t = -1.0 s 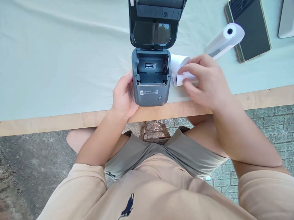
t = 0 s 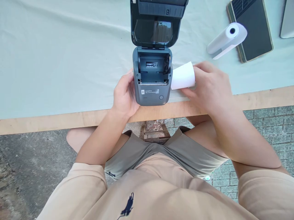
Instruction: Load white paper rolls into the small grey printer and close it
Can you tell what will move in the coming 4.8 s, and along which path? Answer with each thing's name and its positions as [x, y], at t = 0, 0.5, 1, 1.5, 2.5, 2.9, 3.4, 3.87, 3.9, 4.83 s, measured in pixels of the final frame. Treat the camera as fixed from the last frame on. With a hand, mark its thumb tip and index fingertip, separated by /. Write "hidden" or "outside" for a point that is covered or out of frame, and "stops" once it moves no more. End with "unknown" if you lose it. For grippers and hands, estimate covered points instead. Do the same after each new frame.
white paper roll with wide black core: [185, 76] [184, 74] [185, 77] [186, 69] [187, 57] [187, 56] [227, 48] [156, 74] [157, 73] [207, 46]
right hand: [182, 86]/[185, 80] [175, 86]/[184, 78] [194, 86]/[184, 84] [190, 75]/[183, 72] [186, 65]/[184, 58] [187, 69]/[184, 57] [230, 55]/[217, 62] [160, 66]/[160, 66] [160, 67]/[161, 65] [221, 35]/[198, 28]

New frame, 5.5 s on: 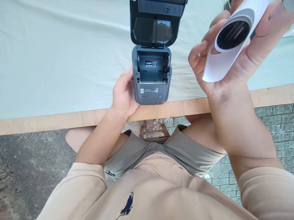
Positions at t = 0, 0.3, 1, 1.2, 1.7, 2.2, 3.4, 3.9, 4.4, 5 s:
white paper roll with wide black core: [232, 38] [181, 58] [151, 64] [149, 66] [156, 59] [157, 61] [152, 69] [152, 68] [156, 71] [158, 84]
left hand: [132, 69]/[145, 72] [133, 68]/[147, 66] [137, 68]/[148, 66] [136, 67]/[147, 70] [135, 68]/[147, 67] [135, 69]/[148, 64] [134, 67]/[144, 70] [152, 85]/[146, 65] [155, 91]/[148, 68] [145, 81]/[147, 69]
right hand: [250, 8]/outside [171, 65]/[168, 47] [156, 55]/[148, 57] [149, 68]/[148, 64] [165, 78]/[169, 60] [161, 69]/[166, 49] [158, 98]/[160, 98] [160, 92]/[160, 95] unknown

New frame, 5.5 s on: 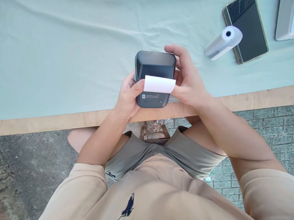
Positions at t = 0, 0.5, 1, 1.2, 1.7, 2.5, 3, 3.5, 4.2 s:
white paper roll with wide black core: [159, 84] [154, 95] [155, 96] [155, 96] [155, 95] [161, 82] [155, 90] [162, 65] [161, 65]
left hand: [144, 76]/[150, 73] [134, 66]/[150, 69] [131, 65]/[148, 69] [131, 66]/[148, 69] [133, 65]/[147, 69] [132, 64]/[149, 69] [133, 65]/[148, 66] [137, 68]/[151, 70] [137, 68]/[152, 71]
right hand: [156, 92]/[163, 51] [154, 102]/[162, 48] [152, 105]/[165, 46] [153, 105]/[165, 46] [153, 106]/[166, 42] [159, 97]/[160, 92] [159, 95]/[162, 97] [172, 95]/[169, 53] [166, 69]/[168, 71]

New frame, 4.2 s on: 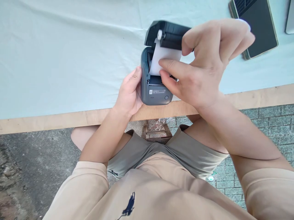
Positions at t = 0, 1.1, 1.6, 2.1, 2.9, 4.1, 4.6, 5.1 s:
white paper roll with wide black core: [163, 62] [159, 61] [159, 59] [160, 61] [230, 29] [196, 36] stops
white paper roll with narrow core: [228, 37] [228, 37] [228, 37] [228, 37] [228, 37] [228, 37] [230, 35] [246, 17]
right hand: [168, 65]/[171, 67] [168, 60]/[160, 64] [167, 72]/[165, 68] [169, 64]/[168, 68] [211, 48]/[218, 34] [216, 40]/[229, 3] [217, 53]/[234, 22] [217, 44]/[229, 19]

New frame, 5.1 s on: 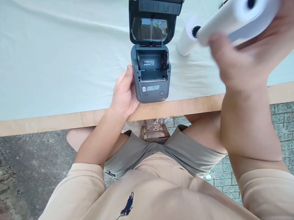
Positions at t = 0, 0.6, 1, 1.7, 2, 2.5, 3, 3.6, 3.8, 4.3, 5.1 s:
small grey printer: [151, 68] [151, 70] [151, 70] [150, 70] [151, 70] [155, 72] [153, 76] stops
white paper roll with narrow core: [232, 18] [156, 63] [153, 66] [151, 72] [152, 73] [156, 79] [154, 94] stops
left hand: [129, 63]/[146, 65] [130, 63]/[146, 62] [130, 63]/[146, 64] [129, 63]/[144, 67] [142, 78]/[145, 71] [152, 92]/[148, 72] [150, 91]/[147, 74] [141, 74]/[149, 69] [141, 73]/[150, 69] [131, 64]/[147, 67] [132, 67]/[143, 70]
right hand: [208, 44]/[219, 20] [168, 56]/[152, 53] [163, 63]/[151, 62] [151, 97]/[155, 98] [153, 96]/[155, 98] [202, 35]/outside [160, 75]/[163, 51] [157, 84]/[159, 48] [156, 82]/[159, 46] [154, 104]/[155, 50] [156, 101]/[154, 56]

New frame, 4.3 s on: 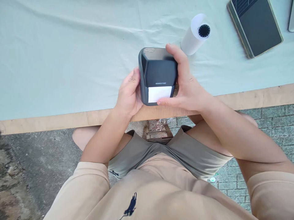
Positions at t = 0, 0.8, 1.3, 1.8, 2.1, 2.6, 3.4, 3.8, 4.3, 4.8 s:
white paper roll with narrow core: [159, 94] [159, 96] [159, 96] [159, 96] [159, 96] [159, 94] [160, 76] [158, 76] [160, 78] hidden
left hand: [136, 65]/[153, 67] [138, 67]/[148, 70] [140, 72]/[149, 73] [137, 73]/[146, 74] [137, 73]/[148, 75] [137, 74]/[146, 75] [139, 72]/[147, 75] [137, 71]/[146, 74] [142, 72]/[150, 74] [137, 71]/[148, 72]
right hand: [159, 104]/[161, 49] [161, 101]/[161, 56] [166, 99]/[160, 57] [169, 89]/[162, 52] [169, 86]/[164, 46] [168, 90]/[165, 49] unknown

